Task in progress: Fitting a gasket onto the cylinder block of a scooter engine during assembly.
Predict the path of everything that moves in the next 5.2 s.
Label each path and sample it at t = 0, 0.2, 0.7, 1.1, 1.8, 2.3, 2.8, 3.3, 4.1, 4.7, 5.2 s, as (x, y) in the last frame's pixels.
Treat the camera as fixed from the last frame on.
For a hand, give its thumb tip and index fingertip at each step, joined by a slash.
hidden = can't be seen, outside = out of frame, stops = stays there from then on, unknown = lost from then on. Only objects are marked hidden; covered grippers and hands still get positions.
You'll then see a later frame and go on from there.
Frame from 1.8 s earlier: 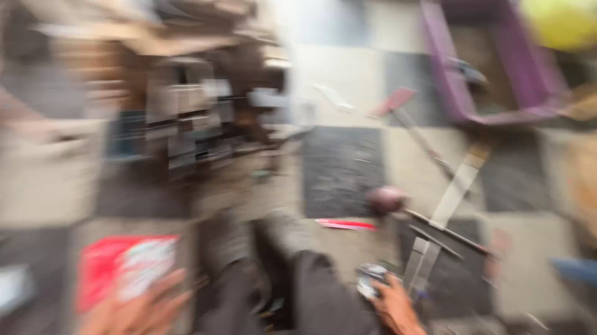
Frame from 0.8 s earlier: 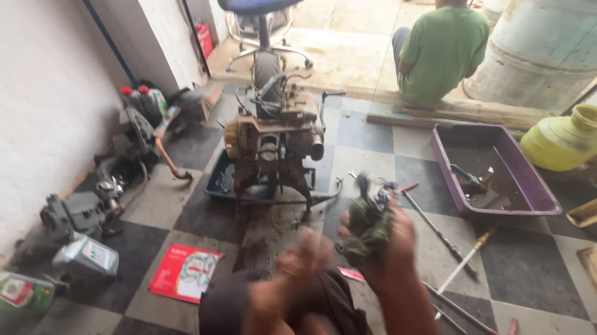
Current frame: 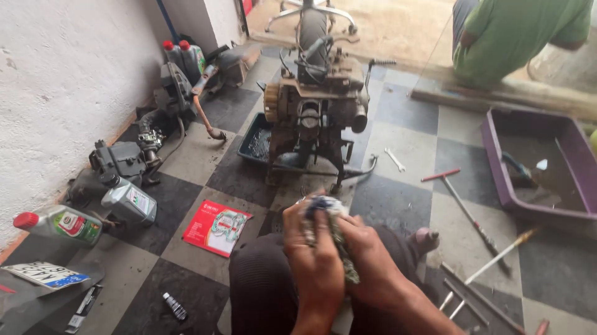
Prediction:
green and white cleaning rag: (331, 233) (311, 246) (370, 198) (300, 184) (340, 207) (417, 211) hidden hidden hidden hidden hidden
thin black cylinder gasket: hidden hidden hidden hidden hidden hidden hidden hidden (357, 160) (337, 128) (335, 125)
silver piston: (310, 115) (310, 115) (310, 115) (310, 115) (310, 115) (310, 115) (310, 115) (329, 123) (326, 104) (326, 110) (327, 113)
left hand: (319, 208)/(322, 198) (276, 223)/(307, 227) (391, 304)/(377, 215) (287, 181)/(281, 173) (343, 203)/(346, 188) (380, 261)/(391, 217) (273, 129)/(270, 114) (288, 107)/(298, 113) (303, 92)/(301, 97) (310, 101)/(297, 97) (310, 108)/(297, 96)
right hand: (349, 221)/(328, 224) (337, 249)/(340, 236) (396, 176)/(375, 160) (374, 282)/(340, 206) (368, 214)/(381, 184) (421, 196)/(419, 206) (394, 220)/(395, 206) (369, 147)/(388, 127) (368, 152)/(380, 132) (345, 158)/(370, 123) (344, 140)/(363, 121)

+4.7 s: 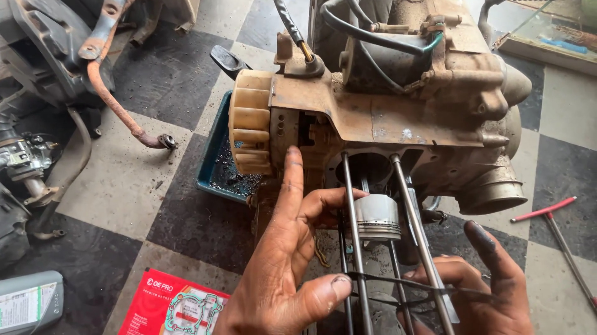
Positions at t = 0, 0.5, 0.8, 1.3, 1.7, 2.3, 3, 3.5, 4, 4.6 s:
thin black cylinder gasket: (410, 285) (403, 271) (398, 259) (396, 257) (397, 258) (394, 256) (389, 256) (384, 256) (386, 249) (387, 226)
silver piston: (376, 218) (379, 226) (377, 225) (380, 231) (380, 225) (373, 227) stops
left hand: (352, 277)/(292, 156) (350, 293)/(292, 155) (335, 289)/(289, 152) (339, 320)/(285, 169) (338, 301)/(297, 175) (334, 268)/(297, 177) (334, 272)/(292, 177) (332, 270)/(283, 173) (329, 261)/(284, 172) (334, 251)/(300, 175)
right hand: (407, 310)/(476, 228) (411, 276)/(458, 220) (411, 273)/(460, 218) (409, 284)/(461, 198) (408, 282)/(454, 192) (403, 271)/(436, 195) (408, 265)/(432, 201) (409, 275)/(410, 246) (404, 269)/(421, 230) (408, 247)/(442, 206)

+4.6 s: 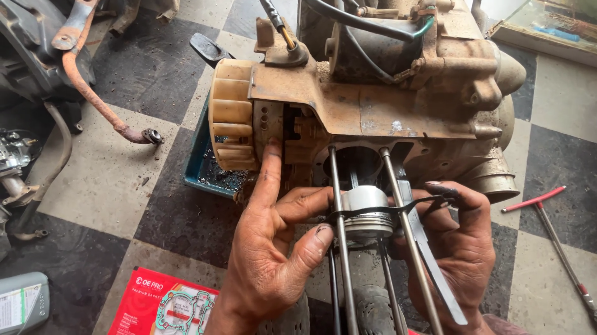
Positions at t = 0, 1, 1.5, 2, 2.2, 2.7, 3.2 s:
thin black cylinder gasket: (382, 208) (386, 193) (383, 183) (368, 183) (353, 182) (325, 167) (337, 161)
silver piston: (366, 212) (370, 211) (382, 205) stops
left hand: (329, 234)/(293, 157) (331, 210)/(257, 133) (330, 202)/(264, 134) (319, 206)/(252, 143) (274, 220)/(240, 194) (343, 232)/(333, 235) (372, 231)/(355, 231)
right hand: (403, 229)/(438, 187) (386, 224)/(447, 166) (393, 203)/(446, 161) (415, 235)/(463, 192) (412, 242)/(438, 201) (399, 246)/(387, 192) (389, 237)/(380, 194)

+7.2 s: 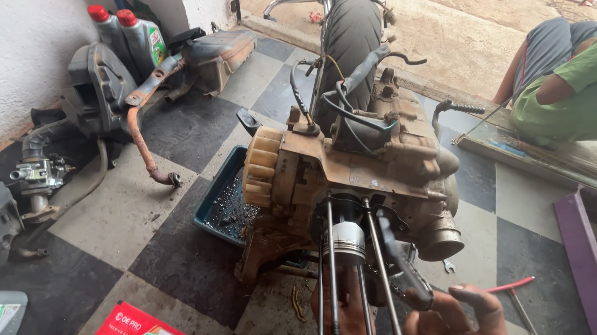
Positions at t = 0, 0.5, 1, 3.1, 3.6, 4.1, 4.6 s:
thin black cylinder gasket: (359, 210) (359, 210) (359, 210) (359, 210) (357, 223) hidden hidden
metal timing chain: (410, 284) (428, 267) (428, 287) hidden hidden hidden hidden
right hand: (456, 322)/(464, 286) (485, 284)/(458, 279) (489, 324)/(470, 308) outside (375, 242)/(383, 218) (369, 221)/(371, 214) (363, 227)/(369, 213)

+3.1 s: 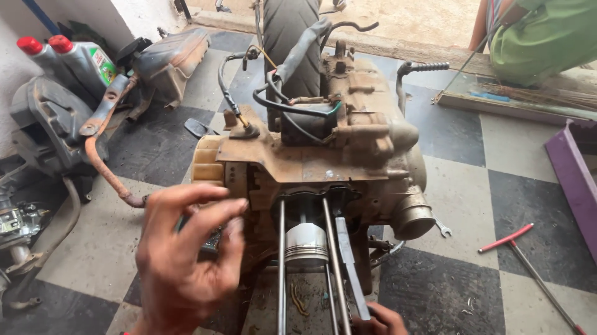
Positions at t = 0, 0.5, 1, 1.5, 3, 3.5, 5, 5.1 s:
thin black cylinder gasket: (315, 195) (322, 190) hidden hidden (313, 199) (316, 200) (326, 182) (326, 184)
left hand: (239, 232)/(248, 203) (305, 201)/(296, 193) (315, 181)/(297, 196) (319, 181)/(306, 193) (318, 265)/(312, 247) (320, 265)/(312, 244) (279, 240)/(272, 230) (282, 216)/(276, 209)
right hand: (364, 315)/(374, 298) (348, 206)/(352, 179) (337, 186)/(337, 178) (332, 194)/(335, 178) (332, 234)/(340, 223) (332, 236)/(338, 222) (352, 204)/(369, 193) (350, 210)/(362, 188)

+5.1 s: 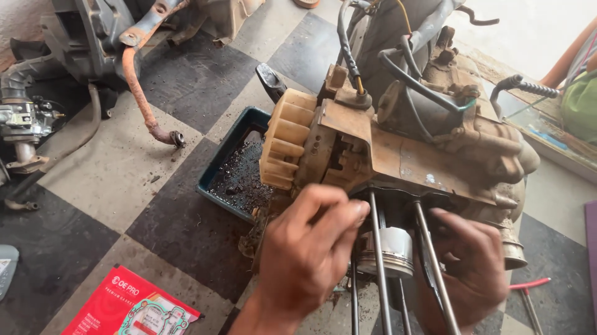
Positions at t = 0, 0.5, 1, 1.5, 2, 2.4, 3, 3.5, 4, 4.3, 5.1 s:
thin black cylinder gasket: (399, 194) (399, 198) (405, 194) (399, 182) (406, 182) (407, 183) (408, 177) stops
left hand: (360, 217)/(356, 208) (356, 199)/(361, 189) (357, 192)/(354, 184) (358, 191)/(354, 183) (361, 189)/(350, 185) (362, 200)/(354, 193) (344, 208)/(328, 194) (326, 212)/(320, 194) (345, 213)/(320, 199) (341, 220)/(324, 213) (362, 218)/(330, 194)
right hand: (422, 231)/(448, 214) (416, 233)/(435, 210) (480, 239)/(475, 197) (394, 188)/(401, 165) (396, 185)/(405, 156) (405, 189)/(414, 158) unknown

